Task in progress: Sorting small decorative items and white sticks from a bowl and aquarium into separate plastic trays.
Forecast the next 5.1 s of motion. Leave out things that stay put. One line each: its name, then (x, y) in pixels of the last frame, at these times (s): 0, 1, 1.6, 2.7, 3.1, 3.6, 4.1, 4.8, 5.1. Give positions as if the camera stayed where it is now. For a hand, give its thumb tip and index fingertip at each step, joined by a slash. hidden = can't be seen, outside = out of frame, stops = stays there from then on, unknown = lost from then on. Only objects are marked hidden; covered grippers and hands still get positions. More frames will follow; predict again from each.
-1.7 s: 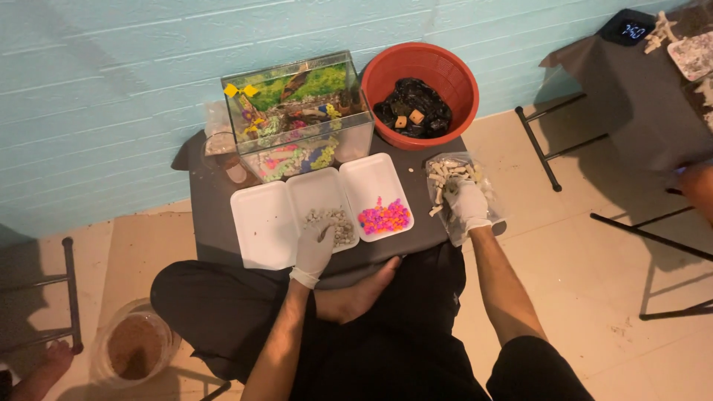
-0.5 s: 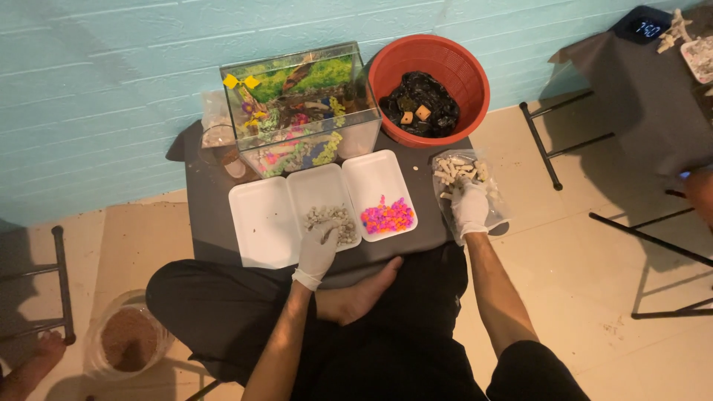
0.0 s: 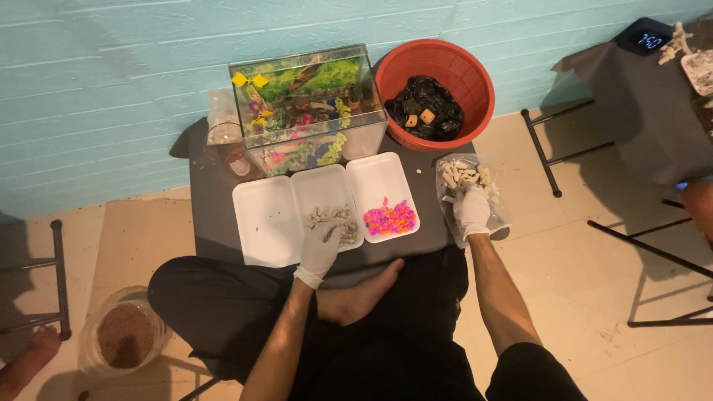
white coral stick: (449, 199) (369, 203) (323, 94) hidden hidden (293, 148) (291, 148) (281, 143) (290, 147)
left hand: (339, 227)/(342, 221) (359, 191)/(354, 184) (286, 179)/(283, 167) (292, 187)/(293, 183) stops
right hand: (458, 191)/(462, 189) (361, 214)/(364, 204) (332, 100)/(334, 93) (314, 144)/(320, 148) (321, 158)/(328, 152) (316, 154)/(323, 152) (315, 154)/(322, 150) (294, 138)/(312, 148) (315, 155)/(321, 151)

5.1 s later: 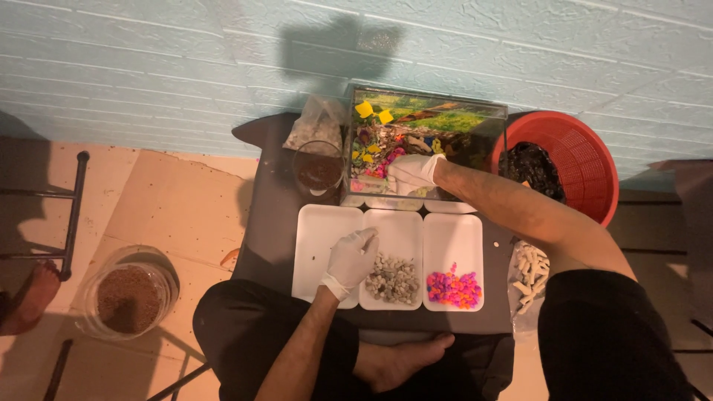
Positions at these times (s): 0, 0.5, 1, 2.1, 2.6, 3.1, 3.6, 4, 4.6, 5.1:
left hand: (379, 240)/(379, 233) (378, 241)/(379, 234) (373, 242)/(375, 234) (371, 293)/(372, 283) (372, 291)/(371, 282) (372, 292)/(370, 283) (371, 291)/(370, 282) (370, 292)/(369, 282) (371, 293)/(370, 283) (378, 295)/(377, 286)
right hand: (398, 197)/(404, 194) (400, 196)/(401, 192) (426, 164)/(418, 156) (471, 304)/(470, 284) (459, 312)/(466, 288) (454, 307)/(460, 282) (457, 306)/(462, 276) (458, 305)/(458, 280) (458, 290)/(453, 283) (466, 291)/(464, 282)

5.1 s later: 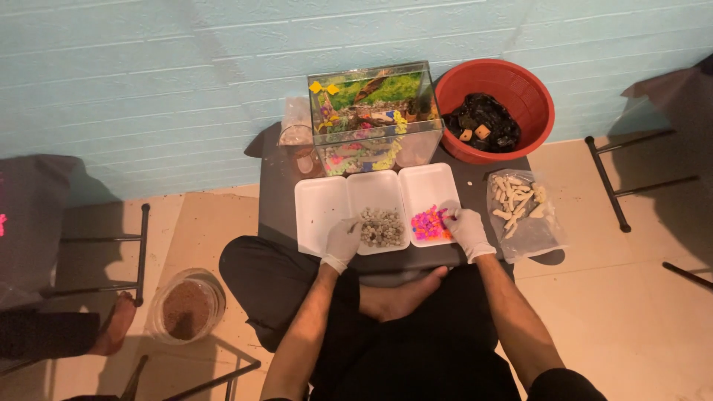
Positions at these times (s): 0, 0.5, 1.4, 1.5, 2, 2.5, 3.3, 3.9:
small handful of pink and orange pebbles: (444, 215) (419, 225) (369, 114) (371, 104) hidden hidden (408, 127) hidden
left hand: (361, 223)/(362, 220) (426, 211)/(432, 218) (377, 88)/(385, 102) (383, 86)/(392, 89) (405, 139)/(402, 142) (404, 156)/(401, 160) (405, 132)/(408, 139) (411, 136)/(417, 140)
right hand: (447, 218)/(445, 212) (414, 228)/(407, 220) (468, 201)/(464, 197) (468, 200)/(464, 196) (475, 204)/(472, 197) (468, 209)/(466, 203) stops

